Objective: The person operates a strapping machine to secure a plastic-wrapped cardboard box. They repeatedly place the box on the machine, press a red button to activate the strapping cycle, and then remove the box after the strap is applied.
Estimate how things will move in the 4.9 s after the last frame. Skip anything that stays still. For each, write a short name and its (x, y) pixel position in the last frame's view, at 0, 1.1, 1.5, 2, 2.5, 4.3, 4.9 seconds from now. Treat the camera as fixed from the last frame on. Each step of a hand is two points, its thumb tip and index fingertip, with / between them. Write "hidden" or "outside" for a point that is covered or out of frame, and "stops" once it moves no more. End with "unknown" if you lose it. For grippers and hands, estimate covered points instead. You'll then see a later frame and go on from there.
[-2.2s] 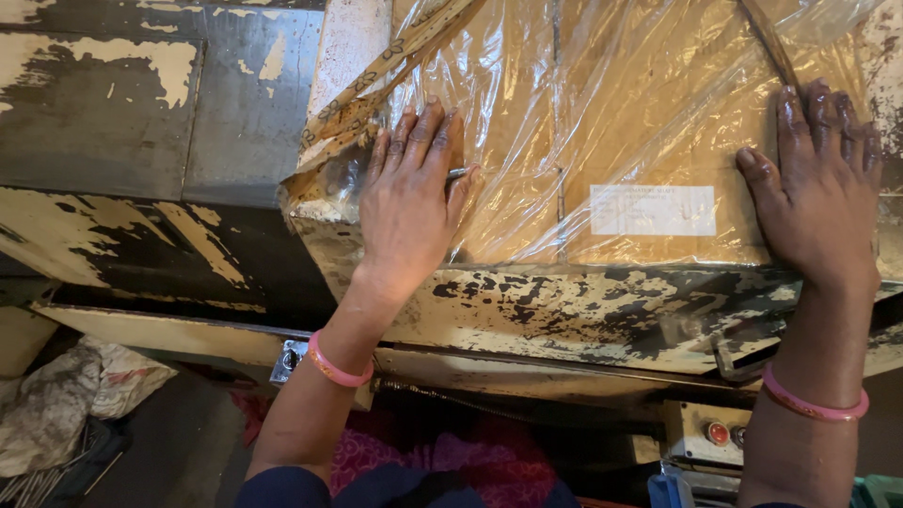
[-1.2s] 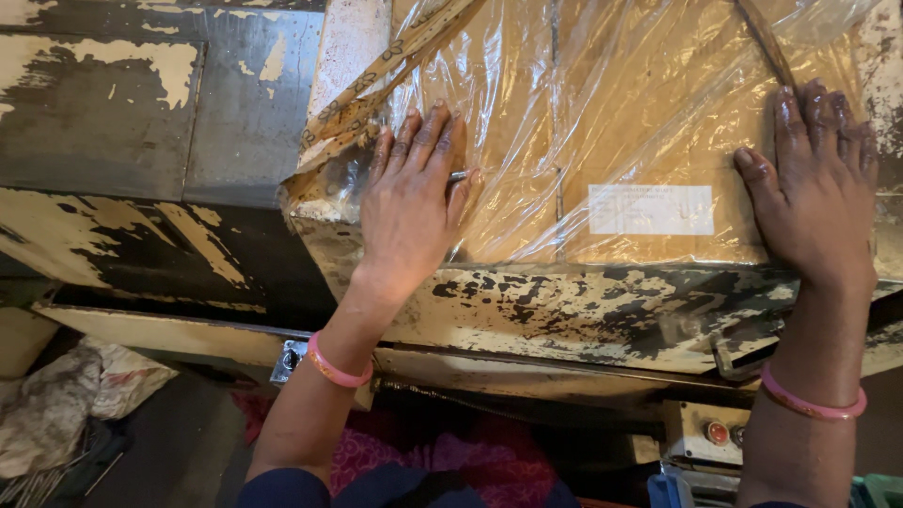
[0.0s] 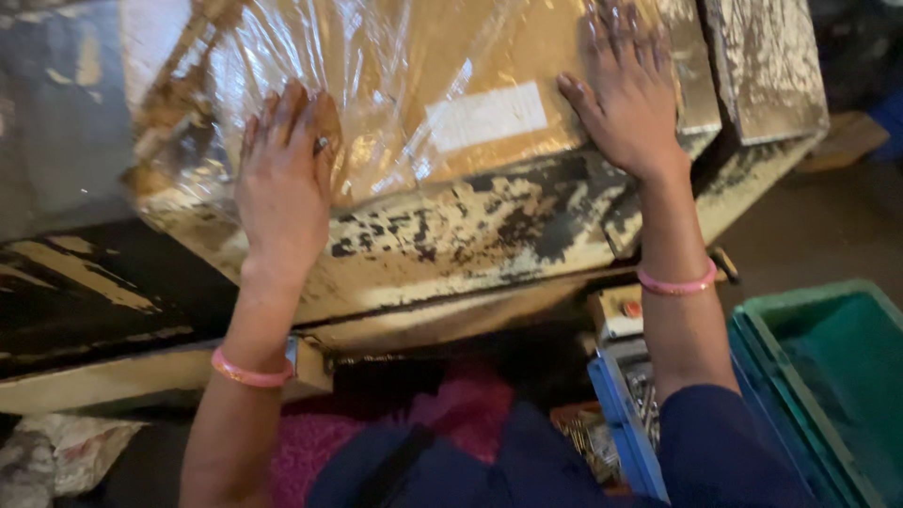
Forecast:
sliding machine door topped with plastic-wrapped cardboard: (430, 120) (424, 126) (366, 136) (91, 186) (54, 173) (84, 188) (84, 188)
small steel pin: (322, 143) (719, 270) (745, 300) (558, 232) (420, 104) hidden hidden
left hand: (333, 141)/(315, 95) (690, 223)/(679, 223) (639, 213)/(618, 220) (376, 252)/(381, 262) (349, 279)/(360, 297) (257, 355)/(248, 355) (261, 411)/(256, 411)
right hand: (563, 79)/(592, 11) (703, 279)/(701, 263) (732, 284)/(732, 276) (595, 222)/(582, 221) (441, 98)/(434, 92) unknown

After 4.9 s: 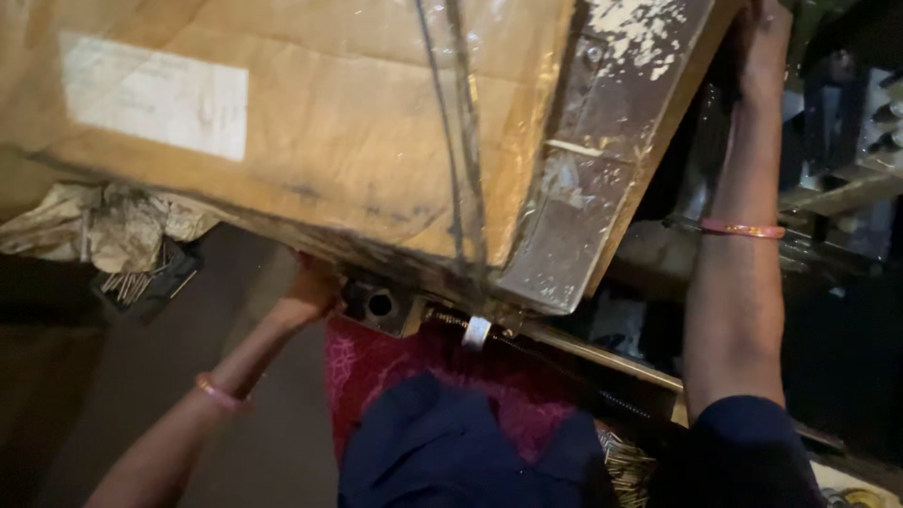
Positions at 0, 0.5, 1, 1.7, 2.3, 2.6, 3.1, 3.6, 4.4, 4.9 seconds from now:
sliding machine door topped with plastic-wrapped cardboard: (282, 127) (282, 127) (282, 127) (282, 127) (256, 63) (438, 187) (678, 326) (800, 398) (873, 214) (873, 214)
small steel pin: hidden hidden hidden (634, 177) (746, 270) (787, 364) hidden hidden hidden hidden
small steel pin: hidden hidden hidden hidden hidden hidden hidden hidden (602, 434) (593, 377)
left hand: (343, 288)/(339, 283) (334, 288)/(333, 303) (340, 280)/(307, 260) (439, 274)/(428, 234) (462, 254)/(436, 212) (522, 310)/(502, 252) (684, 434)/(661, 349) (853, 504)/(874, 430) (626, 405)/(642, 407) (608, 402)/(625, 394)
right hand: outside outside outside (632, 144)/(613, 134) (768, 261)/(766, 208) (777, 342)/(765, 323) outside outside (775, 501)/(776, 472) outside/(861, 487)

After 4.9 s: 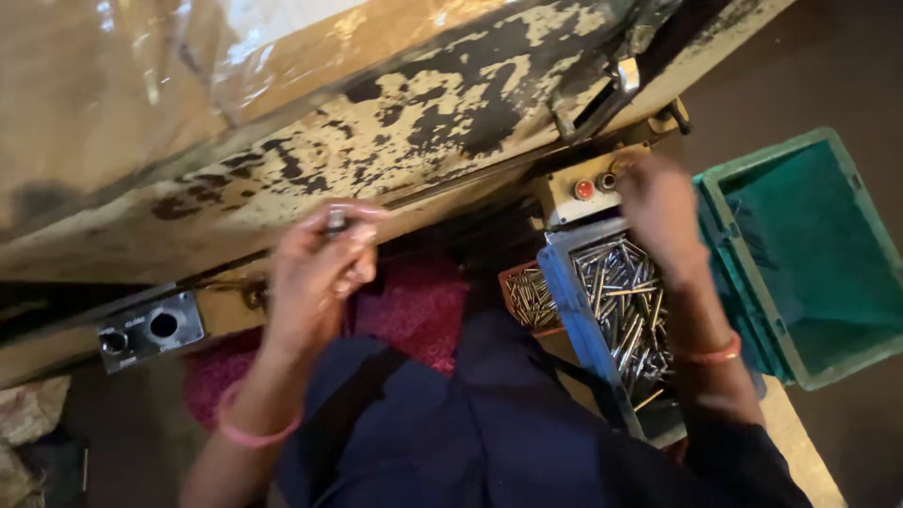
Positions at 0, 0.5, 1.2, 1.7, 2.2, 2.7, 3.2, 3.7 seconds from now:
small steel pin: (337, 222) (255, 136) outside stops
left hand: (363, 231)/(376, 215) outside outside outside outside outside outside outside
right hand: (623, 176)/(619, 152) outside outside outside outside outside outside outside

